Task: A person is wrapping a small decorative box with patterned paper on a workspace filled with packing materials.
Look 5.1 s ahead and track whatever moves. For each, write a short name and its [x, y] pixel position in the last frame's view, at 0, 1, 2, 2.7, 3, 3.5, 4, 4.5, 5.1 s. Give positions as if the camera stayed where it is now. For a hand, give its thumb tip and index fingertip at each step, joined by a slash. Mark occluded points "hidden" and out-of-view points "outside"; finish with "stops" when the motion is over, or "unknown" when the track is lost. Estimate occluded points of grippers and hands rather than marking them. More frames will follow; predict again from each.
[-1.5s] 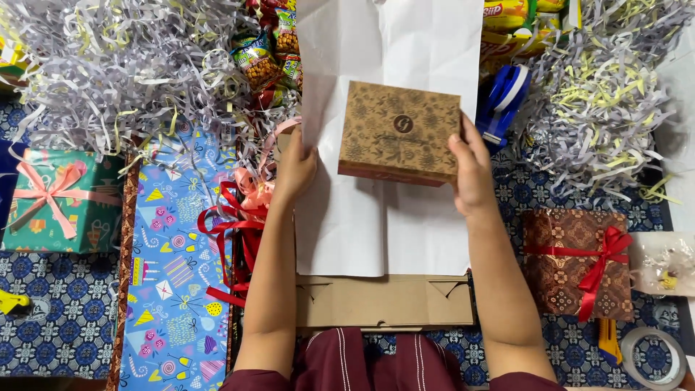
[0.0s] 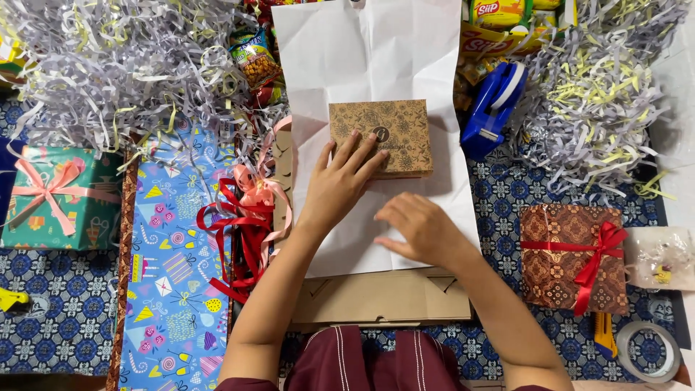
brown patterned wrapping paper with white back: [375, 136] [376, 201] [374, 108] [377, 121] [377, 119] [381, 120] [382, 119] [383, 145] [377, 144]
left hand: [368, 183]/[384, 152] [364, 190]/[372, 175] [326, 216]/[323, 208] [318, 197]/[310, 198] [318, 198]/[307, 200] [309, 182]/[301, 193] [311, 167]/[302, 191] [314, 171]/[308, 196] [294, 167]/[289, 172]
right hand: [377, 237]/[379, 214] [365, 270]/[367, 251] [503, 197]/[488, 175] [466, 194]/[478, 174] [451, 203]/[456, 201] [471, 191]/[474, 193] [472, 180]/[488, 163] [378, 216]/[364, 184] [359, 211]/[350, 172]

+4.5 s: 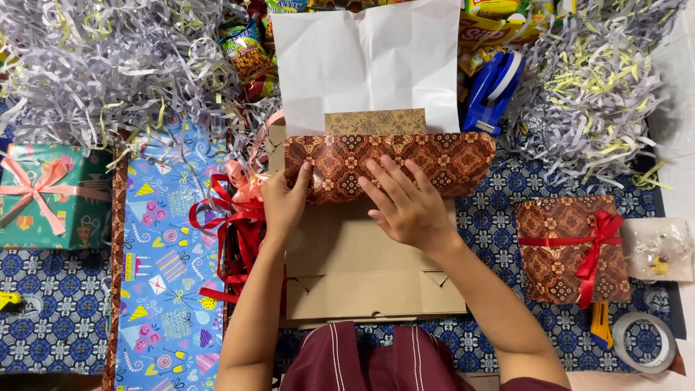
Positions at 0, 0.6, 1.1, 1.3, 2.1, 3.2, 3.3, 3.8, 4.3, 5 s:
brown patterned wrapping paper with white back: [378, 139] [371, 138] [373, 139] [372, 138] [366, 106] [370, 99] stops
left hand: [308, 167]/[303, 192] [287, 162]/[282, 168] [384, 201]/[372, 158] [384, 194]/[376, 161] [390, 171]/[386, 144] [387, 165]/[385, 143] [387, 167]/[386, 144] [387, 169]/[387, 146] [387, 169]/[387, 147] [373, 159]/[382, 147]
right hand: [372, 212]/[358, 179] [353, 207]/[344, 167] [380, 201]/[373, 167] [395, 174]/[382, 147] [360, 74]/[352, 38] [410, 56]/[434, 23] [436, 71]/[473, 50] [428, 108]/[465, 81] [439, 118]/[457, 88] [404, 133]/[396, 110]

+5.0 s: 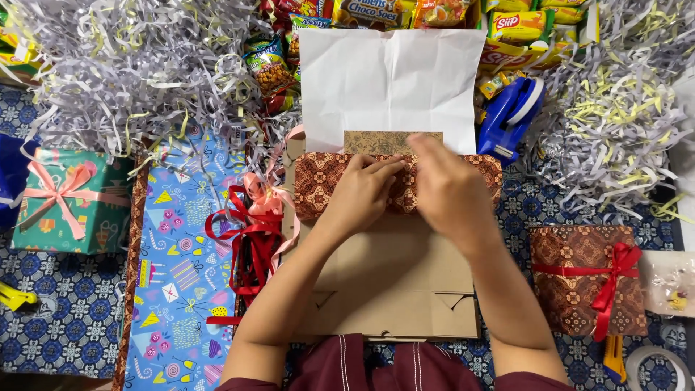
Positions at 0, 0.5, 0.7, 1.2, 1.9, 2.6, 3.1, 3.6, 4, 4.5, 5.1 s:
brown patterned wrapping paper with white back: [393, 125] [393, 124] [392, 124] [391, 124] [397, 164] [397, 166] [398, 170] [398, 169] [398, 166] stops
left hand: [392, 181]/[402, 169] [325, 131]/[333, 136] [320, 140]/[320, 140] [345, 86]/[337, 47] [379, 82]/[382, 78] [376, 187]/[386, 179] [351, 194]/[365, 168] [303, 141]/[338, 125] [309, 163]/[330, 128] [330, 169]/[327, 125] [319, 153]/[331, 123]
right hand: [427, 159]/[420, 136] [376, 192]/[384, 163] [377, 192]/[383, 164] [380, 189]/[383, 161] [381, 187]/[385, 160] [390, 196]/[396, 194] [374, 204]/[377, 195] [372, 204]/[379, 193] [374, 198]/[378, 184] [376, 190]/[383, 180] [381, 190]/[392, 183]

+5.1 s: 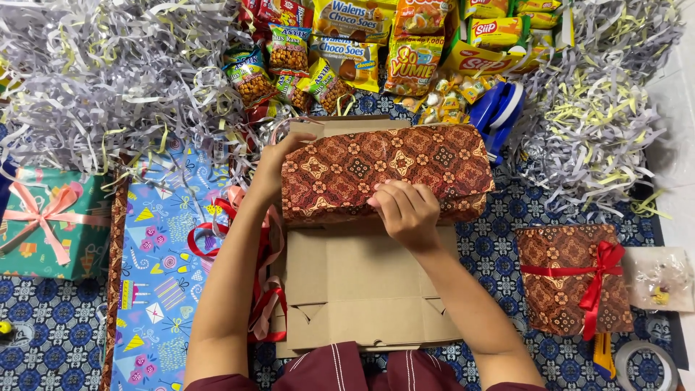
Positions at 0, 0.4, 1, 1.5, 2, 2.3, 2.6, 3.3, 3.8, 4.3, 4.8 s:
left hand: [303, 164]/[314, 135] [300, 147]/[310, 137] [269, 140]/[278, 136] [317, 186]/[328, 172] [393, 236]/[398, 225] [398, 233]/[392, 209] [386, 226]/[379, 215] [383, 222]/[375, 216] [290, 177]/[277, 189] [294, 173]/[291, 188] [295, 171]/[293, 178]

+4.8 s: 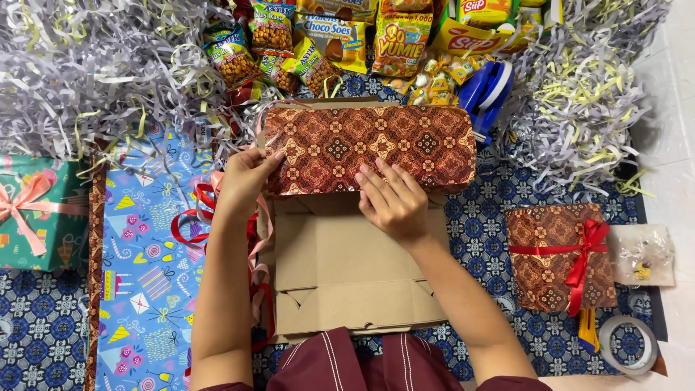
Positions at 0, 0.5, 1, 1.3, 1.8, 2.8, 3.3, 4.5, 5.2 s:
left hand: [282, 153]/[281, 161] [281, 144]/[287, 148] [278, 146]/[285, 147] [271, 152]/[277, 159] [276, 152]/[257, 141] [399, 166]/[399, 161] [401, 159]/[401, 155] [402, 170]/[398, 179] [401, 171]/[398, 176]
right hand: [363, 190]/[357, 176] [377, 187]/[368, 173] [465, 148]/[465, 157] [464, 145]/[466, 144] [458, 150]/[466, 142] [465, 149]/[472, 133] [418, 157]/[420, 157] [419, 175]/[418, 173] [417, 177]/[418, 174]

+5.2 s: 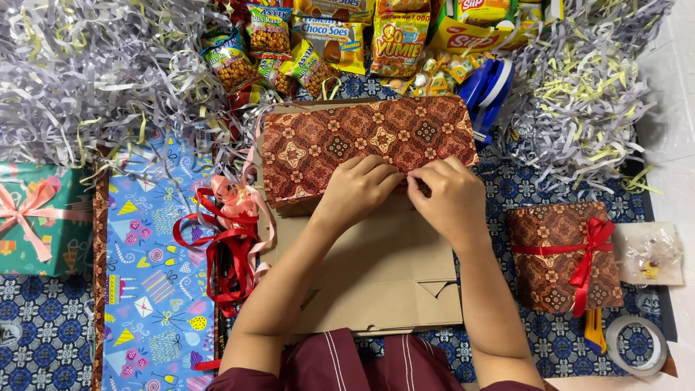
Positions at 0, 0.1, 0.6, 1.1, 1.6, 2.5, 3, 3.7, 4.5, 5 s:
left hand: [396, 173]/[394, 178] [396, 174]/[394, 179] [397, 174]/[393, 181] [396, 170]/[393, 176] [395, 169]/[393, 171] [401, 167]/[397, 164] [406, 173]/[403, 175] [401, 196]/[404, 192] [399, 189]/[388, 188] [371, 223]/[371, 198]
right hand: [413, 178]/[414, 175] [413, 177]/[415, 174] [414, 173]/[416, 174] [415, 182]/[412, 173] [414, 175]/[412, 172] [421, 163]/[419, 165] [426, 164]/[417, 169] [407, 168]/[403, 164] [399, 176]/[398, 175] [381, 189]/[392, 176]

